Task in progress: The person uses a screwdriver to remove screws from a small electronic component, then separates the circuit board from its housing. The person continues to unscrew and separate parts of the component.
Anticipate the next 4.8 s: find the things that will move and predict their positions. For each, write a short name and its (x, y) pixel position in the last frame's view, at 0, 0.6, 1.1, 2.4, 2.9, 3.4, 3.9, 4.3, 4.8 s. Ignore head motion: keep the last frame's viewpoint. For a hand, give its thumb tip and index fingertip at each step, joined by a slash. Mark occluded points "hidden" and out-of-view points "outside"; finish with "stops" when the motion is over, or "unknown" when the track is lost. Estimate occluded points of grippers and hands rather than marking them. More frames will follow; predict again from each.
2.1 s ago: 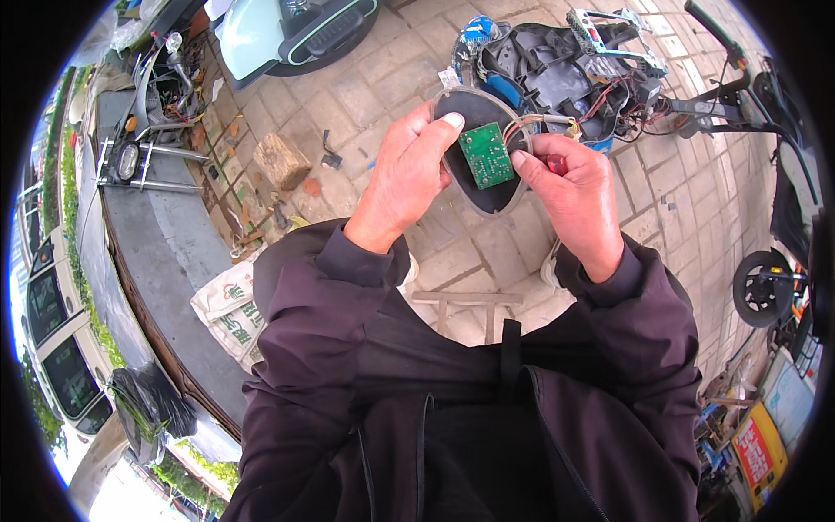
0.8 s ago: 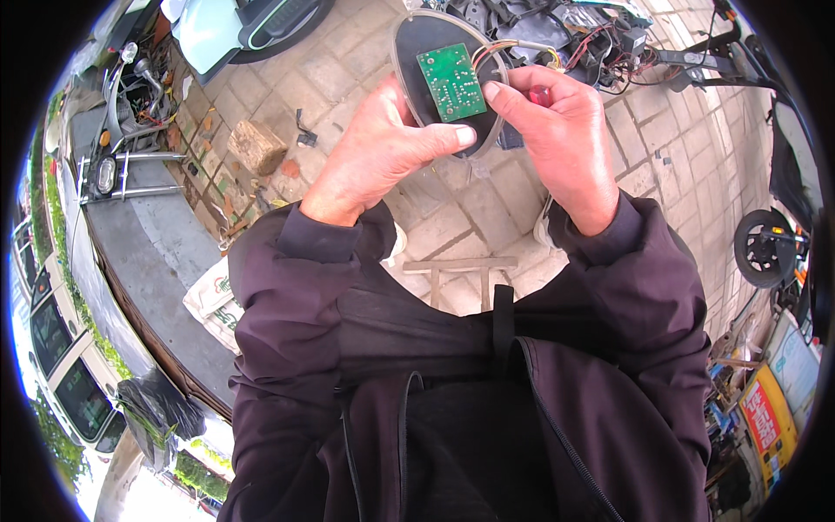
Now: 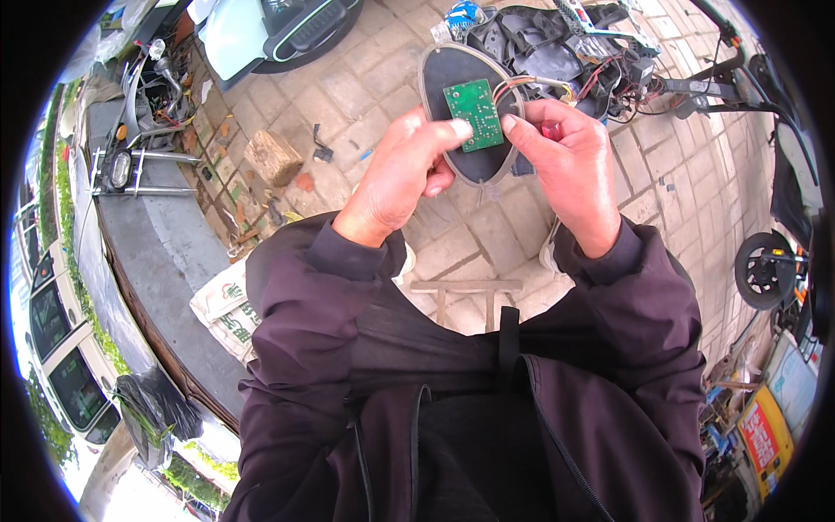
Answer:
red-handled screwdriver: (551, 132) (546, 130) (539, 132) (533, 131) (517, 168) (527, 135) (537, 135) (536, 137) (605, 154)
left hand: (460, 123)/(470, 124) (444, 117)/(448, 128) (440, 116)/(451, 124) (453, 126)/(457, 113) (470, 146)/(448, 129) (464, 130)/(452, 114) (422, 92)/(451, 111) (481, 137)/(461, 104) (481, 141)/(465, 105)
right hand: (507, 121)/(508, 125) (505, 123)/(510, 131) (499, 124)/(504, 136) (492, 127)/(487, 120) (482, 131)/(471, 122) (486, 131)/(481, 124) (492, 127)/(490, 129) (494, 123)/(486, 130) (621, 73)/(595, 112)

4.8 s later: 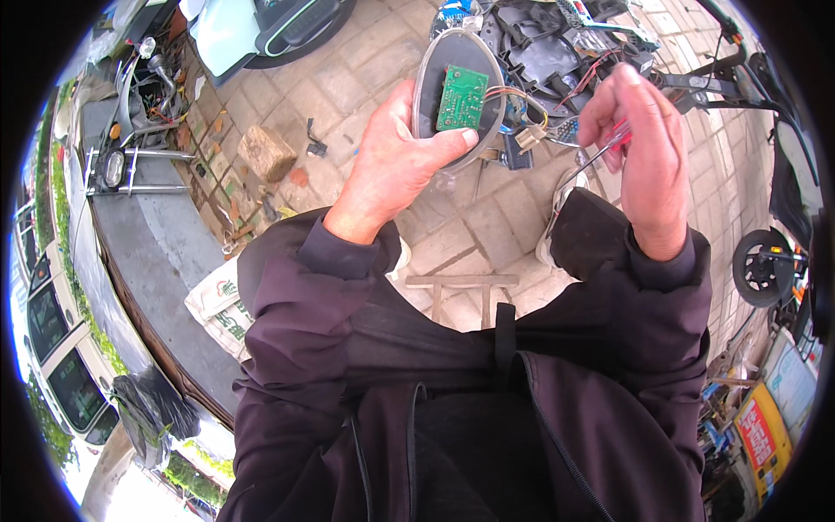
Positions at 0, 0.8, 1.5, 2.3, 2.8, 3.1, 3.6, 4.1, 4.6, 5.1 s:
oval gray housing with green circuit board: (459, 100) (476, 114) (457, 104) (460, 100) (460, 103) (454, 88) (439, 74) (444, 81) (450, 94) (456, 100)
red-handled screwdriver: (604, 149) (562, 138) (571, 134) (563, 96) (550, 103) (541, 104) (526, 110) (531, 113) (533, 109) (536, 96)
left hand: (476, 135)/(459, 98) (499, 155)/(482, 104) (449, 141)/(445, 93) (441, 142)/(448, 95) (446, 141)/(443, 97) (437, 136)/(431, 76) (422, 127)/(410, 62) (427, 129)/(424, 70) (441, 133)/(439, 96) (444, 139)/(447, 106)
right hand: (622, 66)/(594, 106) (524, 140)/(526, 118) (574, 89)/(561, 97) (577, 92)/(568, 79) (559, 99)/(550, 86) (557, 102)/(543, 103) (552, 107)/(521, 137) (546, 111)/(535, 139) (538, 120)/(552, 94) (538, 106)/(559, 84)

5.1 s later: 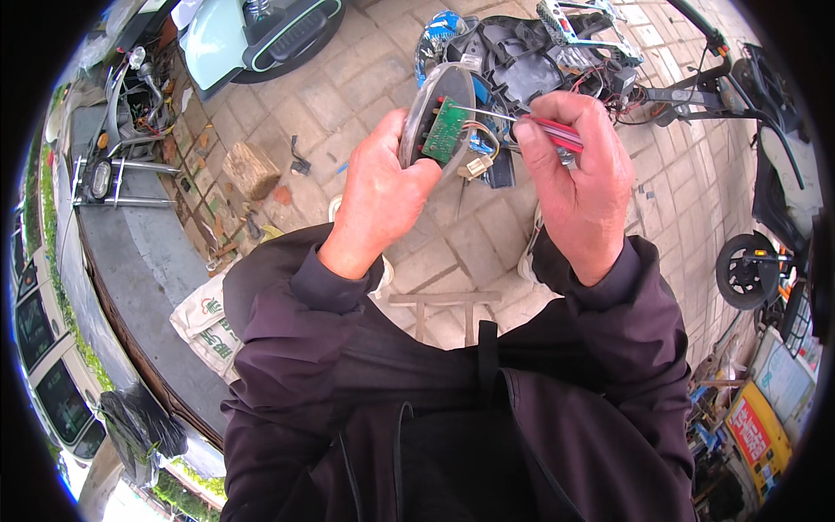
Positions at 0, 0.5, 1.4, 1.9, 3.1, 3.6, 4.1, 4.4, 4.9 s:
oval gray housing with green circuit board: (440, 123) (442, 127) (447, 135) stops
red-handled screwdriver: (519, 121) (521, 119) (518, 123) (520, 118) (527, 116) (528, 116) (528, 116) (531, 120) (541, 118)
left hand: (427, 162)/(431, 129) (430, 165)/(436, 137) (439, 173)/(444, 142) (444, 174)/(450, 144) (444, 175)/(453, 144) (445, 175)/(455, 144) (444, 175)/(455, 144) (445, 175)/(458, 143) (448, 169)/(456, 139)
right hand: (521, 131)/(542, 109) (514, 125)/(539, 97) (518, 126)/(530, 92) (518, 125)/(537, 97) (524, 122)/(539, 89) (521, 121)/(539, 84) (529, 122)/(541, 84) (539, 127)/(541, 83) (552, 122)/(553, 83)

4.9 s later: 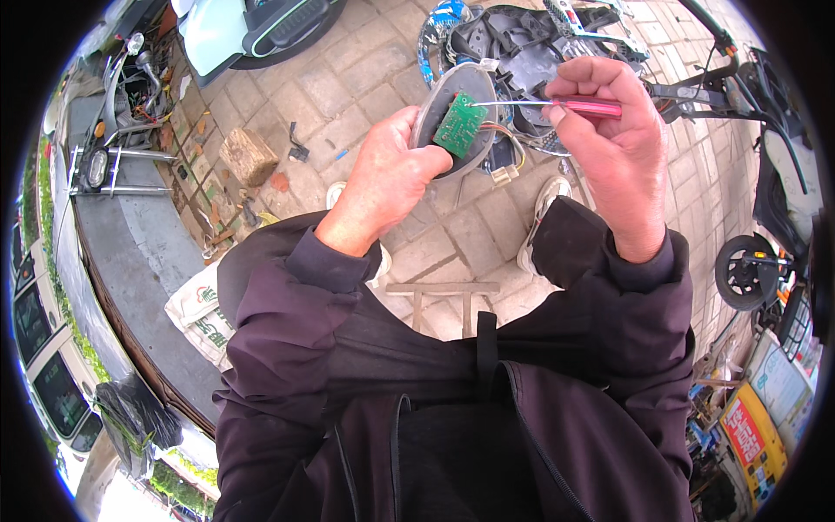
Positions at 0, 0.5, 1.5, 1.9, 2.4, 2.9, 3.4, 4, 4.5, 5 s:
oval gray housing with green circuit board: (457, 120) (402, 81) (397, 82) (397, 79) (387, 75) (378, 74) (443, 92) (456, 108) (456, 117) (460, 125)
red-handled screwdriver: (548, 104) (517, 133) (483, 139) (483, 142) (471, 165) (460, 179) (541, 109) (525, 128) (511, 141) (509, 135)
left hand: (450, 154)/(459, 125) (399, 106)/(429, 89) (400, 101)/(432, 90) (395, 100)/(429, 88) (383, 95)/(413, 78) (375, 93)/(414, 87) (443, 126)/(452, 108) (450, 143)/(454, 123) (448, 148)/(442, 138) (455, 158)/(455, 145)
right hand: (560, 109)/(561, 70) (535, 135)/(535, 101) (494, 145)/(502, 132) (490, 149)/(504, 136) (470, 166)/(496, 162) (460, 171)/(479, 184) (562, 113)/(560, 89) (527, 136)/(548, 120) (502, 142)/(526, 133) (507, 139)/(524, 121)

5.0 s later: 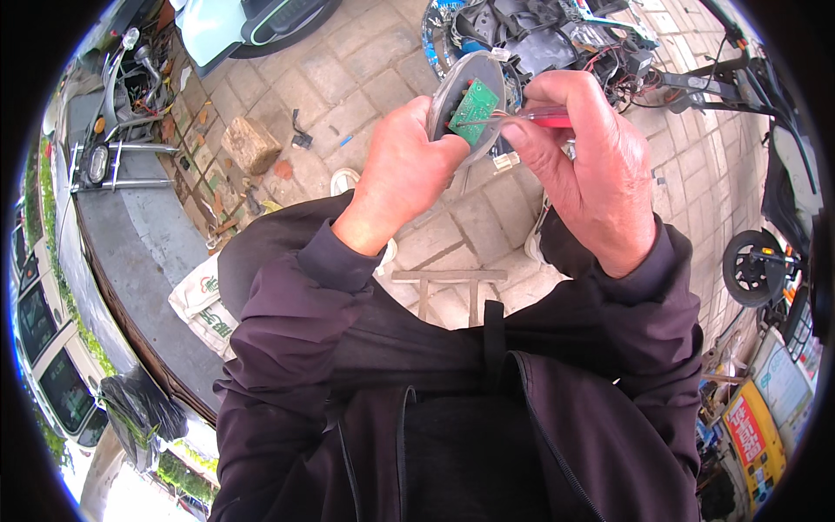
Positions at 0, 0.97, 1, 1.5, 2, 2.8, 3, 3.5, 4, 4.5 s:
oval gray housing with green circuit board: (467, 108) (484, 109) (484, 110) (486, 107) (482, 112) (473, 114) (466, 112) (462, 114) (464, 113) (470, 109)
right hand: (517, 122)/(535, 103) (518, 131)/(530, 101) (516, 133)/(528, 102) (536, 125)/(541, 96) (525, 117)/(535, 99) (512, 135)/(521, 97) (501, 134)/(526, 111) (500, 134)/(516, 95) (515, 130)/(519, 86) (519, 125)/(528, 82)

